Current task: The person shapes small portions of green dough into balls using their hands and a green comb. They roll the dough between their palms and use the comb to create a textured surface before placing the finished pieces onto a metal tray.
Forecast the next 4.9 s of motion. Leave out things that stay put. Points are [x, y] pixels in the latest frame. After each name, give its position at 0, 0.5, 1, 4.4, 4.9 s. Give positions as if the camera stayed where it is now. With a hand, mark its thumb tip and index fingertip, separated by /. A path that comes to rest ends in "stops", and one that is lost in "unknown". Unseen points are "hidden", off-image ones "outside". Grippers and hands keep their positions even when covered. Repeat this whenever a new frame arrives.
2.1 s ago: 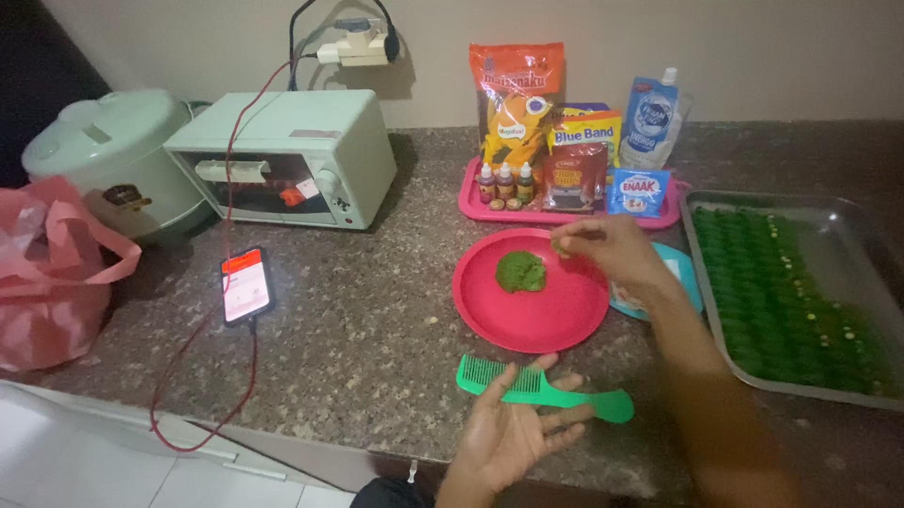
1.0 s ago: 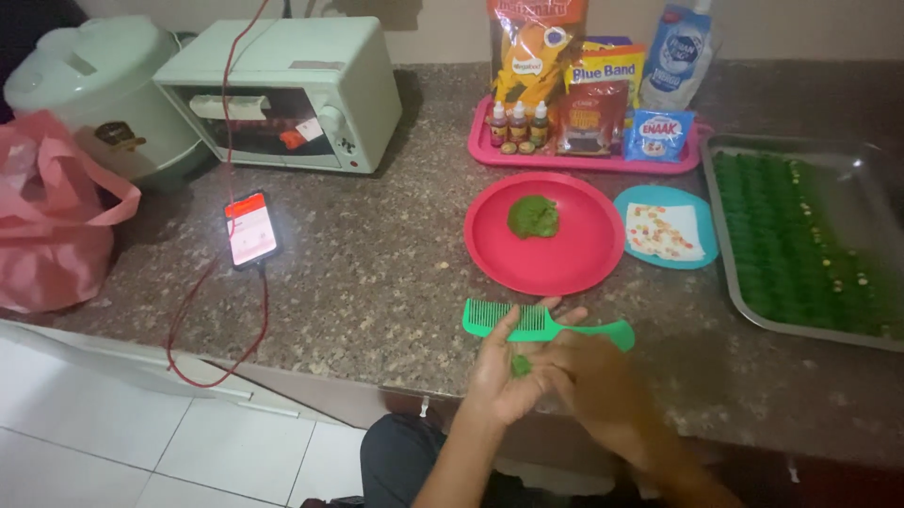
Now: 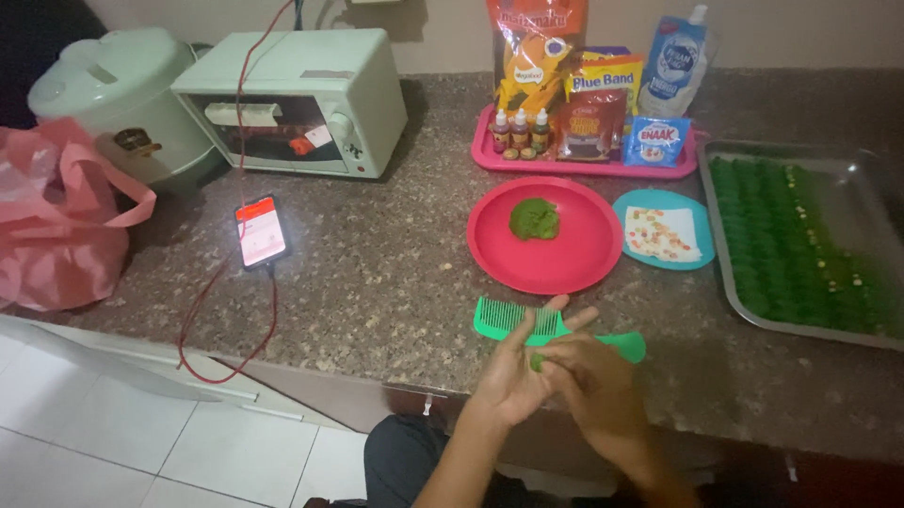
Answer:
green plastic comb: [559, 332] [551, 330] [545, 329] [544, 329] [533, 324]
left hand: [529, 309]/[566, 301] [529, 315]/[561, 303] [486, 337]/[521, 282] [487, 301]/[559, 291] [483, 296]/[509, 261]
right hand: [548, 362]/[539, 355] [557, 369]/[532, 345] [463, 414]/[436, 329] [502, 289]/[504, 234] [473, 341]/[470, 275]

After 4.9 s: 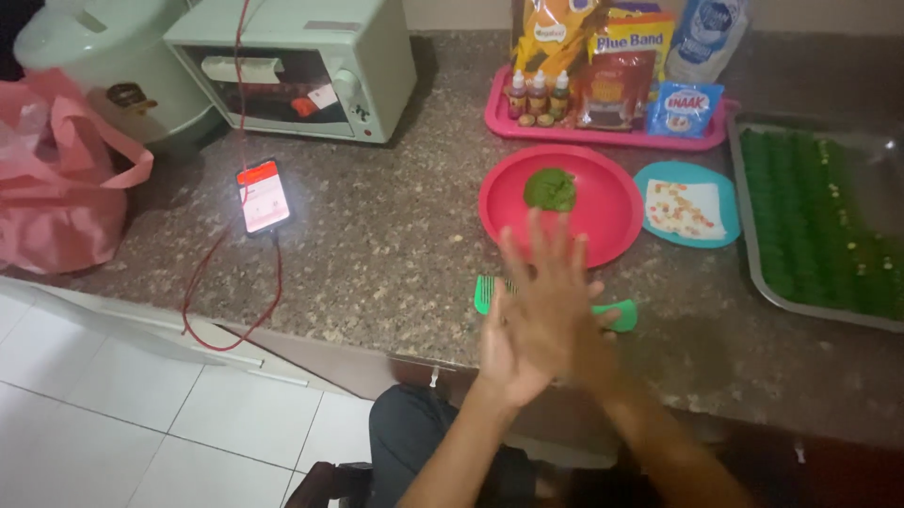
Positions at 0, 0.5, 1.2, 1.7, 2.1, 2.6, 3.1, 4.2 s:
small green dough portion: [545, 342] [540, 345] [539, 327] [543, 315] [548, 311] [549, 307] [540, 307] [528, 347]
left hand: [503, 275]/[532, 239] [497, 281]/[568, 270] [502, 283]/[567, 274] [521, 289]/[572, 279] [532, 292]/[571, 282] [532, 290]/[570, 280] [527, 290]/[565, 284] [507, 287]/[556, 280]
right hand: [490, 321]/[490, 253] [523, 298]/[522, 227] [554, 335]/[546, 322] [557, 327]/[563, 311] [559, 323]/[561, 310] [570, 318]/[576, 325] [580, 250]/[574, 236] [540, 353]/[538, 346]

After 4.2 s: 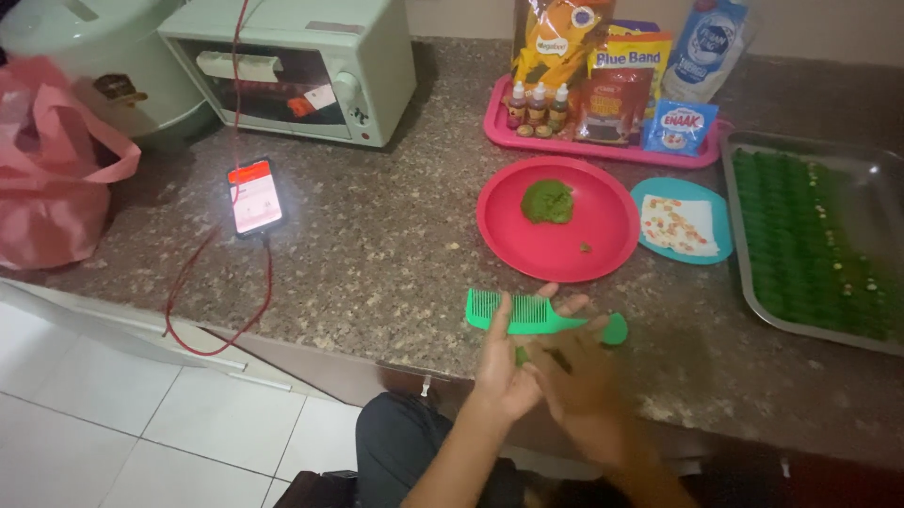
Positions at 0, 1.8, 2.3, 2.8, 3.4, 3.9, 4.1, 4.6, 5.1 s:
green plastic comb: [545, 319] [559, 325] [558, 319] [557, 317] [606, 332] [599, 321] [601, 322] [592, 330] [548, 325]
small green dough portion: [524, 354] hidden hidden hidden hidden hidden hidden [575, 371] [530, 370]
left hand: [505, 294]/[553, 288] [505, 293]/[561, 289] [491, 297]/[556, 277] [493, 283]/[557, 283] [541, 277]/[596, 264] [516, 346]/[596, 286] [543, 296]/[584, 271] [527, 291]/[586, 285] [488, 302]/[551, 302]
right hand: [536, 360]/[534, 354] [512, 286]/[490, 221] [455, 403]/[433, 303] [489, 347]/[501, 293] [489, 355]/[481, 289] [532, 365]/[531, 303] [495, 348]/[476, 305] [536, 306]/[531, 236] [533, 350]/[527, 310]

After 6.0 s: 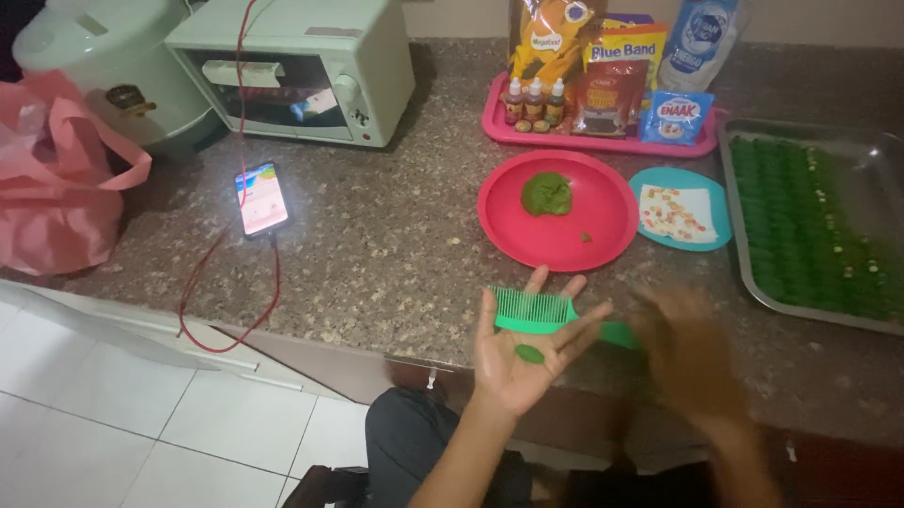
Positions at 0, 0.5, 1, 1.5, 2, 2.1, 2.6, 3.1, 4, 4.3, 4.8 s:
green plastic comb: [568, 320] [571, 322] [575, 324] [576, 323] [580, 329] [577, 322] [581, 325] [582, 319] [594, 332] [582, 314] [589, 306]
small green dough portion: [528, 353] [533, 338] [537, 324] [541, 311] [544, 310] [545, 310] [548, 309] [552, 315] [566, 326] [560, 310] [561, 295]
left hand: [489, 287]/[544, 268] [492, 280]/[522, 285] [528, 301]/[572, 284] [526, 295]/[557, 272] [523, 287]/[574, 279] [522, 288]/[574, 284] [530, 288]/[563, 295] [534, 284]/[559, 287] [529, 289]/[581, 311] [528, 286]/[570, 275] [542, 278]/[576, 270]
right hand: [638, 320]/[628, 305] [510, 295]/[523, 243] [538, 235]/[551, 204] [541, 322]/[537, 306] [526, 271]/[533, 264] [530, 257]/[545, 252] [557, 289]/[562, 273] [552, 329]/[553, 315] [583, 339]/[583, 312] [578, 332]/[580, 312] [571, 306]/[569, 294]

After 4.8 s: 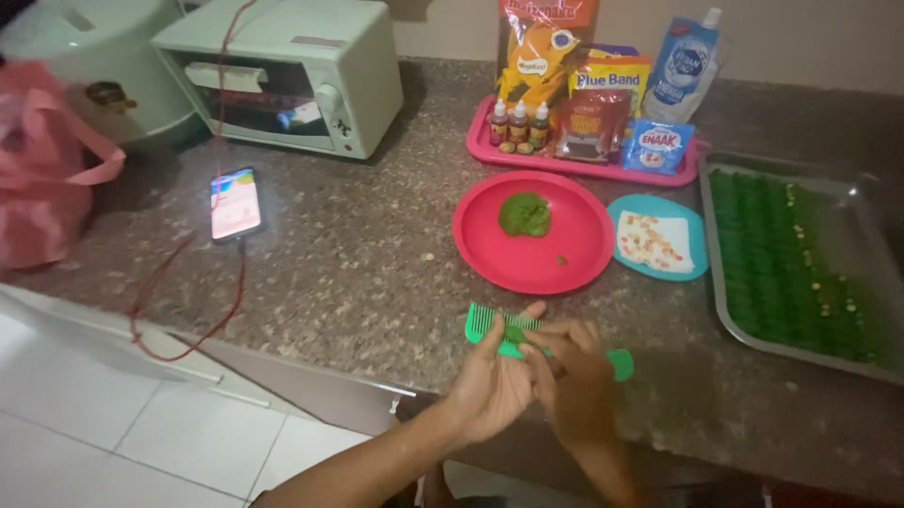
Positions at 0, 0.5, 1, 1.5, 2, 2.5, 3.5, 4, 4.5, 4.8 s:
left hand: [498, 316]/[535, 307] [491, 313]/[534, 306] [509, 312]/[553, 303] [511, 311]/[556, 303] [512, 314]/[554, 307] stops
right hand: [527, 347]/[525, 334] [659, 233]/[649, 231] [680, 239]/[671, 237] [680, 248]/[684, 249] [648, 235]/[636, 236] [646, 239]/[632, 244] [657, 246]/[643, 251] [648, 240]/[628, 251] [634, 243]/[629, 246] [632, 245]/[630, 249]

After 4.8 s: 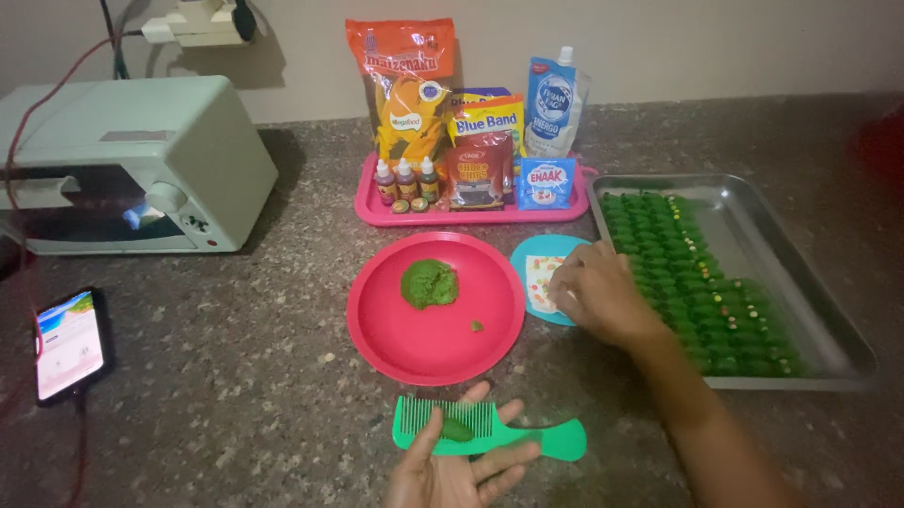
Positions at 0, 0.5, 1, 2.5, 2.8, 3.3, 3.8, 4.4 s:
green plastic comb: [489, 430] [488, 431] [489, 433] [472, 427] [470, 426] [477, 423] stops
left hand: [438, 412]/[484, 387] [438, 412]/[483, 389] [437, 411]/[483, 387] [431, 408]/[490, 402] [428, 408]/[485, 395] [421, 410]/[481, 409] [426, 412]/[470, 382] [426, 410]/[470, 382]
right hand: [552, 292]/[551, 295] [555, 286]/[557, 295] [536, 289]/[535, 288] [450, 420]/[433, 428] [451, 412]/[437, 421] [430, 429]/[429, 422] [519, 323]/[511, 327] [567, 294]/[554, 301]

